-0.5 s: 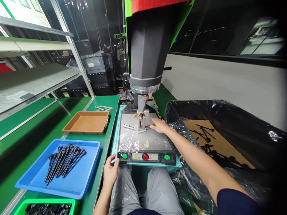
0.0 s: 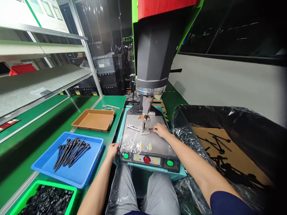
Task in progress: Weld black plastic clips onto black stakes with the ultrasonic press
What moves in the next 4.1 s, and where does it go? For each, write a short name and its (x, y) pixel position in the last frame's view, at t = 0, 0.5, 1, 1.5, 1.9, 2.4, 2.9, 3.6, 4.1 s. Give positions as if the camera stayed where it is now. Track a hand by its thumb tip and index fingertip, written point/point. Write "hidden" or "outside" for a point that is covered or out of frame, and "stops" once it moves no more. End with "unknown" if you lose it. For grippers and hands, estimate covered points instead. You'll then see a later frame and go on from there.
clear plastic film sheet: (137, 149) (143, 144) (144, 133) (149, 133) (150, 135) (150, 135) (151, 135) (151, 138) (151, 140)
right hand: (154, 130)/(153, 131) (161, 121)/(161, 122) (163, 107)/(165, 110) (170, 108)/(171, 110) (171, 109)/(172, 111) (173, 111)/(174, 114) (177, 116)/(174, 117) (196, 168)/(192, 171) (192, 188)/(187, 188)

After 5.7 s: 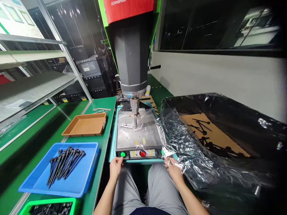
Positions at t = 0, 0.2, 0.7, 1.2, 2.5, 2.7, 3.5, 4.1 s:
black plastic stake: (136, 121) (136, 121) (136, 121) (136, 121) (136, 121) (136, 121) (140, 123) (141, 144)
clear plastic film sheet: (143, 133) (143, 133) (144, 135) (142, 145) (124, 157) (117, 152) stops
left hand: (123, 156)/(121, 163) (127, 163)/(124, 170) (139, 156)/(140, 159) (127, 134)/(128, 135) (113, 193)/(111, 194) unknown
right hand: (165, 157)/(165, 160) (157, 165)/(157, 163) (156, 154)/(154, 153) (161, 165)/(157, 162) unknown

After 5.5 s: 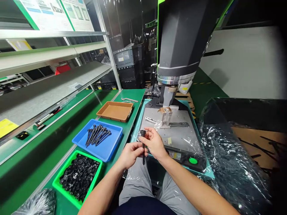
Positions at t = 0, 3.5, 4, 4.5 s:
left hand: (146, 148)/(147, 151) (161, 183)/(159, 181) (158, 165)/(157, 165) (159, 156)/(158, 153)

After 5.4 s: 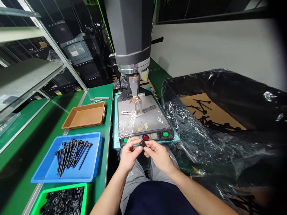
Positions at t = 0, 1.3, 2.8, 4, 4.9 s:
black plastic stake: (144, 146) (139, 103) (137, 104) stops
clear plastic film sheet: (132, 128) (132, 128) (132, 128) (134, 133) (139, 113)
small black plastic clip: (142, 143) (137, 99) (135, 100) (137, 101) hidden
left hand: (142, 148)/(141, 141) (138, 102)/(138, 100) (136, 99)/(136, 99) (119, 121)/(116, 124) (117, 87)/(112, 86)
right hand: (144, 147)/(143, 145) (167, 151)/(166, 146) unknown

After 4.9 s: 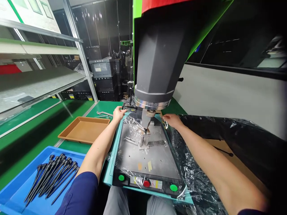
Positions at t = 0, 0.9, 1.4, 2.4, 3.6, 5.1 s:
clear plastic film sheet: (144, 146) (148, 151) (146, 145) (146, 147) (146, 150) (147, 150)
left hand: (127, 110)/(122, 107) (129, 127)/(128, 128) (129, 117)/(126, 120) (129, 125)/(125, 118) (127, 132)/(123, 124) (126, 131)/(125, 127)
right hand: (164, 117)/(163, 119) (162, 119)/(161, 120) (162, 119)/(163, 121) (164, 123)/(164, 125) (168, 126)/(168, 130) (144, 131)/(144, 130)

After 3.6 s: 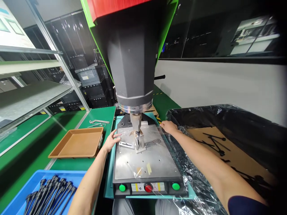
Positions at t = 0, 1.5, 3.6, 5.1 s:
clear plastic film sheet: (143, 152) (143, 153) (146, 152) (148, 167)
left hand: (120, 138)/(116, 129) (119, 137)/(118, 133) (122, 190)/(118, 198) (118, 152)/(117, 152)
right hand: (160, 124)/(162, 127) (137, 134)/(137, 132) (171, 188)/(176, 195) outside/(176, 209)

